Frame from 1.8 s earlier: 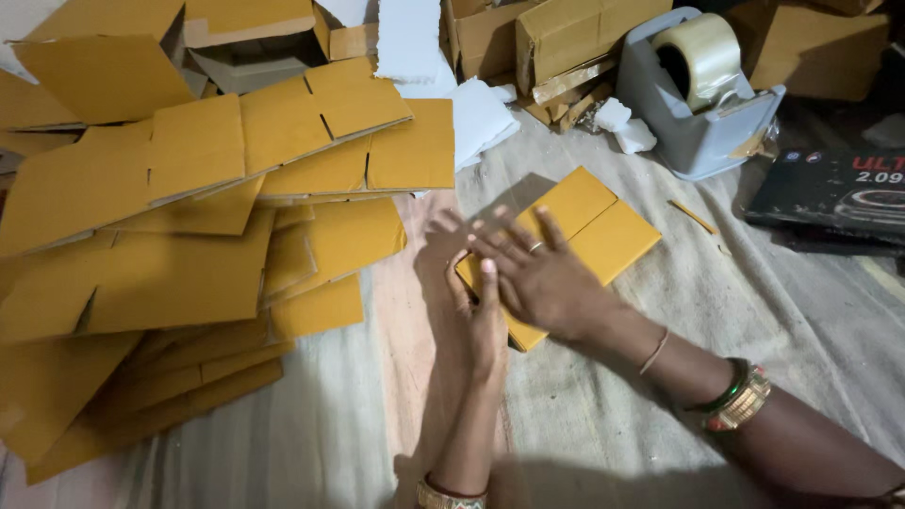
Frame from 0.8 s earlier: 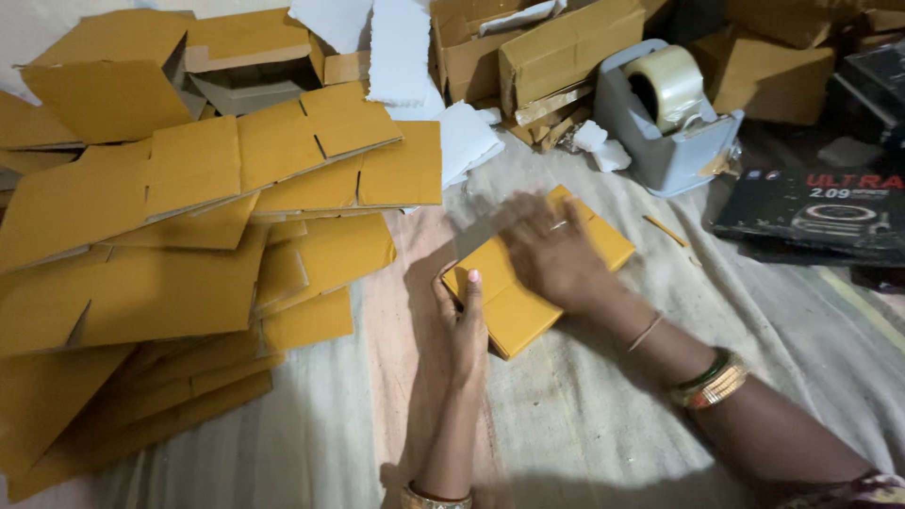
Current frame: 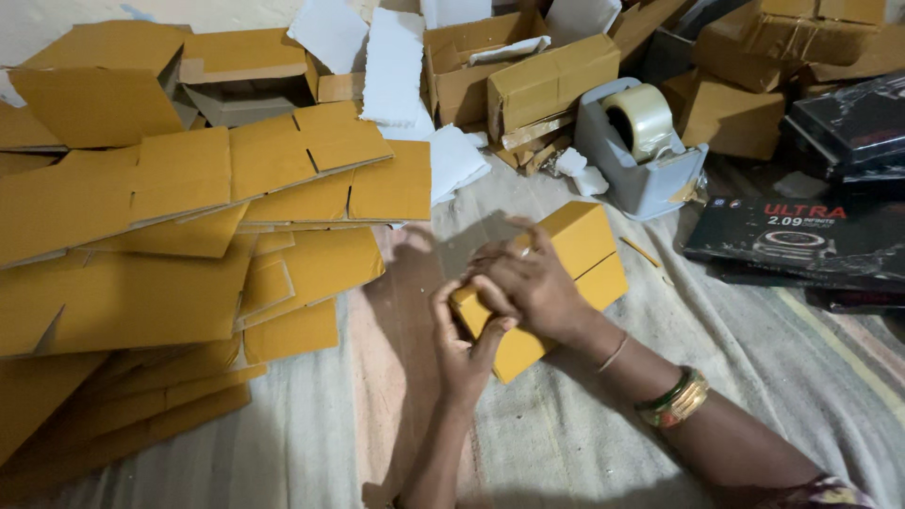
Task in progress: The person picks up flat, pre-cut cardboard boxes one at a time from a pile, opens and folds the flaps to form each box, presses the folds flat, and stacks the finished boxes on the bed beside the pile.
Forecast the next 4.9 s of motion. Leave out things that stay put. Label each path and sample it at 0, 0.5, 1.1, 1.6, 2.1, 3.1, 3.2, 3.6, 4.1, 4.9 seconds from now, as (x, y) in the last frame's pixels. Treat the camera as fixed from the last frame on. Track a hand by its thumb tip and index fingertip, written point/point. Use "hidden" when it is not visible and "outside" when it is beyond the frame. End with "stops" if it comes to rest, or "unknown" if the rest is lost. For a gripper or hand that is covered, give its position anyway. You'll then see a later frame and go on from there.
yellow cardboard box: (543, 288) (534, 291) (515, 294) (535, 300) (548, 307) (531, 297) (532, 297) (527, 300) (537, 299) (540, 296)
left hand: (512, 315)/(470, 278) (502, 308)/(462, 273) (605, 328)/(533, 224) (613, 337)/(541, 224) (515, 290)/(429, 270) (465, 294)/(432, 267) (457, 289)/(416, 260) (470, 294)/(440, 273) (461, 295)/(433, 269) (504, 330)/(443, 279)
right hand: (481, 284)/(482, 275) (582, 195)/(563, 186) (574, 203)/(551, 212) (600, 202)/(569, 210) (605, 202)/(573, 212) (481, 301)/(468, 251) (469, 324)/(450, 276) (551, 239)/(552, 196) (476, 342)/(459, 287) (581, 229)/(595, 175)

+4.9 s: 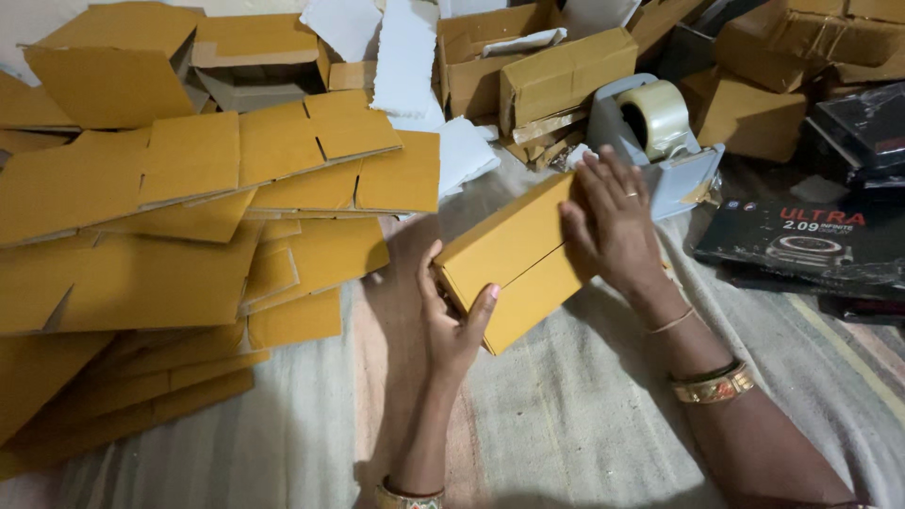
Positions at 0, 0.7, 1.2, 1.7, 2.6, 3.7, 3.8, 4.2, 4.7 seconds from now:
yellow cardboard box: (526, 262) (539, 273) (582, 299) (584, 311) (580, 321) hidden hidden hidden hidden
yellow cardboard box: (113, 283) (113, 283) (113, 283) (113, 283) (113, 283) (113, 283) (113, 283) (113, 283) (165, 282)
left hand: (494, 290)/(444, 247) (516, 312)/(462, 256) (543, 342)/(570, 331) (627, 381)/(544, 295) (655, 323)/(563, 240) (80, 454)/outside unknown
right hand: (562, 202)/(576, 157) (598, 190)/(584, 189) (604, 227)/(577, 222) (597, 238)/(577, 224) (603, 234)/(583, 229) (637, 190)/(583, 188) (616, 201)/(574, 197) (580, 233)/(561, 222) (571, 224)/(555, 221)

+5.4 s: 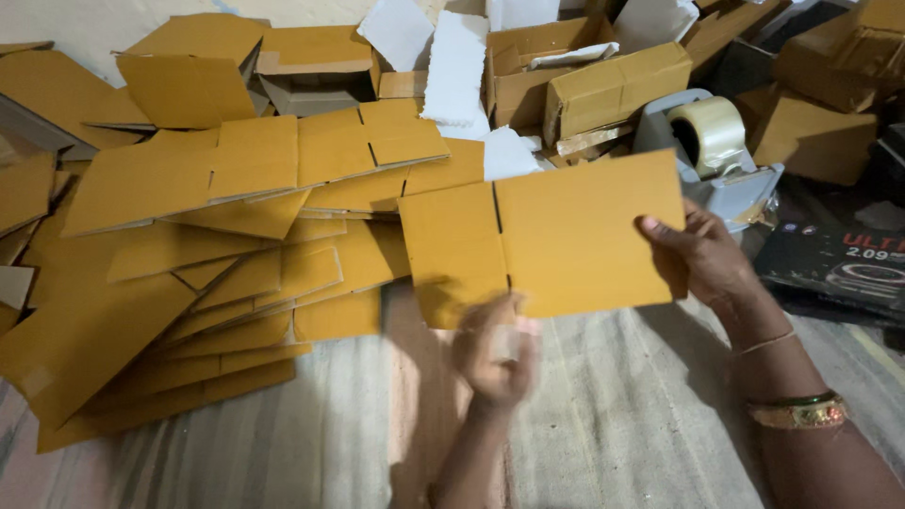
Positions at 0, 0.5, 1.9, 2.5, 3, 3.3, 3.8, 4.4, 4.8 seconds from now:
yellow cardboard box: (544, 238) (593, 208) (581, 264) (595, 275) (595, 274) (588, 272) (588, 274) (585, 281) (590, 284)
left hand: (535, 325)/(517, 298) (479, 286)/(475, 272) (520, 317)/(478, 265) (490, 311)/(455, 252) (510, 348)/(488, 293) (530, 339)/(517, 314) (537, 338)/(538, 327) (536, 342)/(539, 342) (544, 355)/(547, 343)
right hand: (646, 222)/(636, 213) (719, 183)/(705, 173) (741, 211)/(668, 174) (777, 217)/(711, 224) (694, 250)/(695, 232) (673, 262)/(684, 232) (660, 267)/(669, 256) (694, 269)/(679, 263) (707, 254)/(669, 245)

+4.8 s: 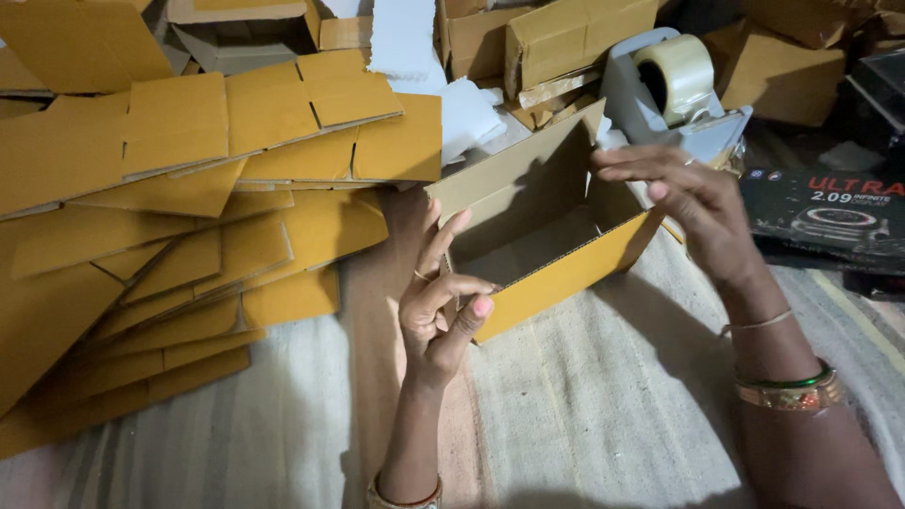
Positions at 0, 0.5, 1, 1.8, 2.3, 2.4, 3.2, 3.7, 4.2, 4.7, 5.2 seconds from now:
left hand: (490, 297)/(495, 287) (509, 285)/(507, 263) (457, 259)/(451, 250) (472, 265)/(449, 238) (468, 253)/(454, 247) (470, 253)/(453, 244) (464, 252)/(455, 239) (464, 252)/(459, 238) (462, 250)/(458, 238) (461, 250)/(457, 235) (469, 248)/(464, 222)
right hand: (649, 185)/(615, 180) (617, 230)/(600, 197) (618, 190)/(624, 173) (599, 205)/(599, 172) (604, 194)/(584, 166) (604, 194)/(587, 159) (613, 195)/(591, 172) (508, 266)/(508, 217) (587, 206)/(585, 171) (484, 283)/(477, 225) (592, 185)/(584, 146)

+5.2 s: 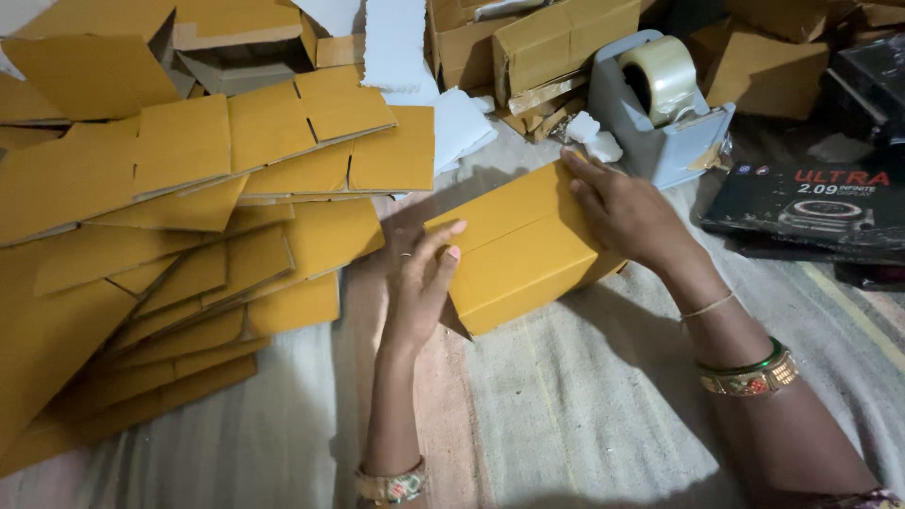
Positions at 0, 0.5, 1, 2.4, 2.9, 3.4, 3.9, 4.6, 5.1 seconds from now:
yellow cardboard box: (526, 243) (526, 245) (532, 246) (535, 243) (531, 247) (514, 260) (547, 239) (540, 271) (531, 275)
left hand: (459, 250)/(454, 225) (625, 291)/(565, 158) (545, 244)/(452, 185) (459, 260)/(467, 259) (459, 257)/(476, 269) (437, 270)/(449, 254) (517, 325)/(515, 287) (499, 323)/(454, 247) (529, 336)/(460, 246)
right hand: (575, 184)/(566, 146) (591, 183)/(595, 144) (594, 192)/(590, 145) (603, 185)/(602, 168) (589, 180)/(589, 188) (579, 212)/(576, 191) (708, 126)/(598, 139) (606, 222)/(582, 182) (603, 236)/(582, 201)

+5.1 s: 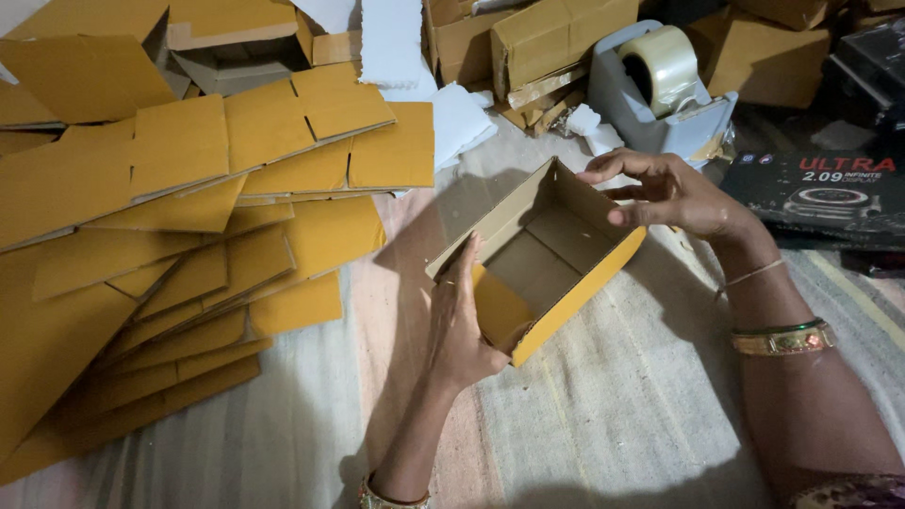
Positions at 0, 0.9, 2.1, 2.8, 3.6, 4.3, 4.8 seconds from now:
yellow cardboard box: (537, 262) (541, 260) (538, 269) (540, 273) (536, 270) (514, 239) (510, 244)
left hand: (537, 323)/(465, 233) (508, 307)/(505, 297) (485, 314)/(457, 315) (487, 322)/(462, 303) (485, 320)/(434, 281) (455, 271)/(429, 233) (464, 283)/(403, 229)
right hand: (610, 220)/(588, 185) (616, 229)/(584, 225) (600, 221)/(584, 187) (587, 221)/(571, 196) (560, 206)/(580, 227) (578, 181)/(567, 145) (571, 179)/(557, 160)

